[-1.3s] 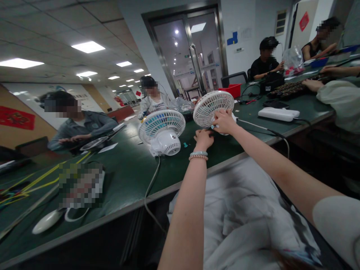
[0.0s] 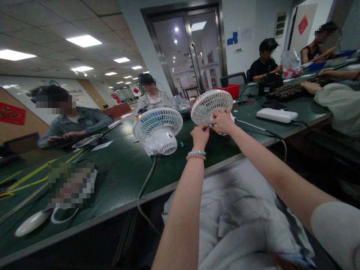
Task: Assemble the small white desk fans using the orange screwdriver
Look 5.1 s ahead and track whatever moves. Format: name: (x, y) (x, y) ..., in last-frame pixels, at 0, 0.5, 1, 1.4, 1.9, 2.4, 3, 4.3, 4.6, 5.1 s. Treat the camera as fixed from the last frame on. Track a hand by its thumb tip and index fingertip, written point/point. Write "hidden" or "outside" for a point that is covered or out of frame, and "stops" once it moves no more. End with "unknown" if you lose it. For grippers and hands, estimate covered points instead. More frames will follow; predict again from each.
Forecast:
left hand: (209, 128)/(209, 127) (208, 128)/(208, 126) (208, 128)/(209, 127) (207, 128)/(208, 127) (205, 136)/(200, 133) (183, 126)/(182, 127) (175, 131)/(175, 131) (176, 129)/(177, 130) (176, 129)/(177, 129) (179, 125)/(179, 126)

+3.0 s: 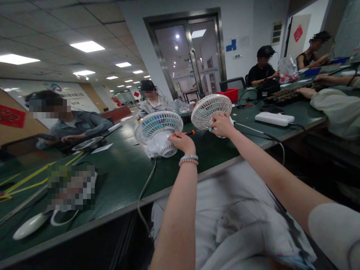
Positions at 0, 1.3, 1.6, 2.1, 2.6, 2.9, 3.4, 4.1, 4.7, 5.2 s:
left hand: (176, 133)/(176, 133) (177, 132)/(178, 132) (177, 132)/(177, 132) (179, 128)/(179, 129) (183, 130)/(182, 128) (183, 126)/(181, 127) (183, 138)/(180, 132) (182, 142)/(182, 138) (181, 143)/(182, 141) (184, 145)/(182, 137)

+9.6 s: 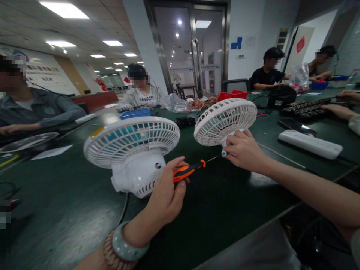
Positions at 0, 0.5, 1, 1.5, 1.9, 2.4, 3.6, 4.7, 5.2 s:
orange and black screwdriver: (193, 169) (194, 170) (193, 169) (193, 168) (194, 169) (193, 170) (196, 179) (193, 173) (182, 189)
left hand: (182, 183)/(183, 160) (182, 178)/(181, 160) (184, 182)/(180, 163) (183, 176)/(183, 165) (186, 182)/(183, 165) (184, 177)/(185, 170) (197, 190)/(196, 178) (189, 184)/(188, 182) (235, 149)/(221, 148)
right hand: (225, 154)/(227, 154) (226, 154)/(226, 154) (226, 155)/(226, 154) (226, 154)/(226, 155) (226, 154)/(226, 154) (226, 155)/(226, 155) (223, 157)/(226, 155) (226, 149)/(225, 150) (251, 128)/(252, 130)

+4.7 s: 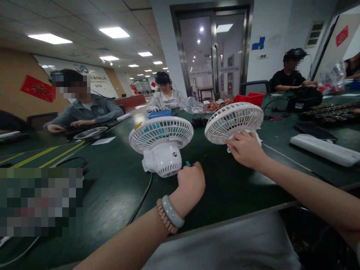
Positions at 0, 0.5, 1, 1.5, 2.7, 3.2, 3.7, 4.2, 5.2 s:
orange and black screwdriver: (201, 165) (193, 180) stops
left hand: (197, 171)/(196, 171) (238, 146)/(226, 145) unknown
right hand: (230, 146)/(230, 147) (259, 129)/(261, 131) (251, 128)/(247, 132) (250, 126)/(252, 133) (244, 130)/(239, 130) (245, 131)/(250, 126) (245, 129)/(252, 126) (245, 130)/(252, 126) (248, 128)/(254, 126)

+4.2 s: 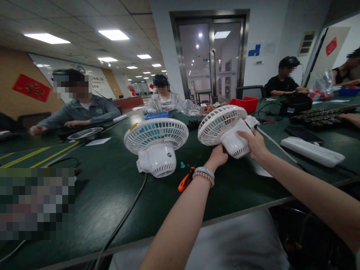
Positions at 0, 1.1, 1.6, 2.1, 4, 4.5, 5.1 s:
small white desk fan with white blades: (227, 130) (228, 128) (227, 129) (233, 129) (245, 131) stops
left hand: (228, 154)/(228, 143) (231, 157)/(231, 147) (233, 158)/(230, 146) (238, 157)/(232, 146) (159, 155)/(150, 161) (160, 155)/(143, 155) (171, 158)/(144, 155)
right hand: (238, 132)/(245, 129) (241, 131)/(247, 129) (241, 132)/(247, 129) (247, 130)/(248, 129) (244, 156)/(243, 144) (187, 171)/(183, 165) (185, 170)/(181, 168)

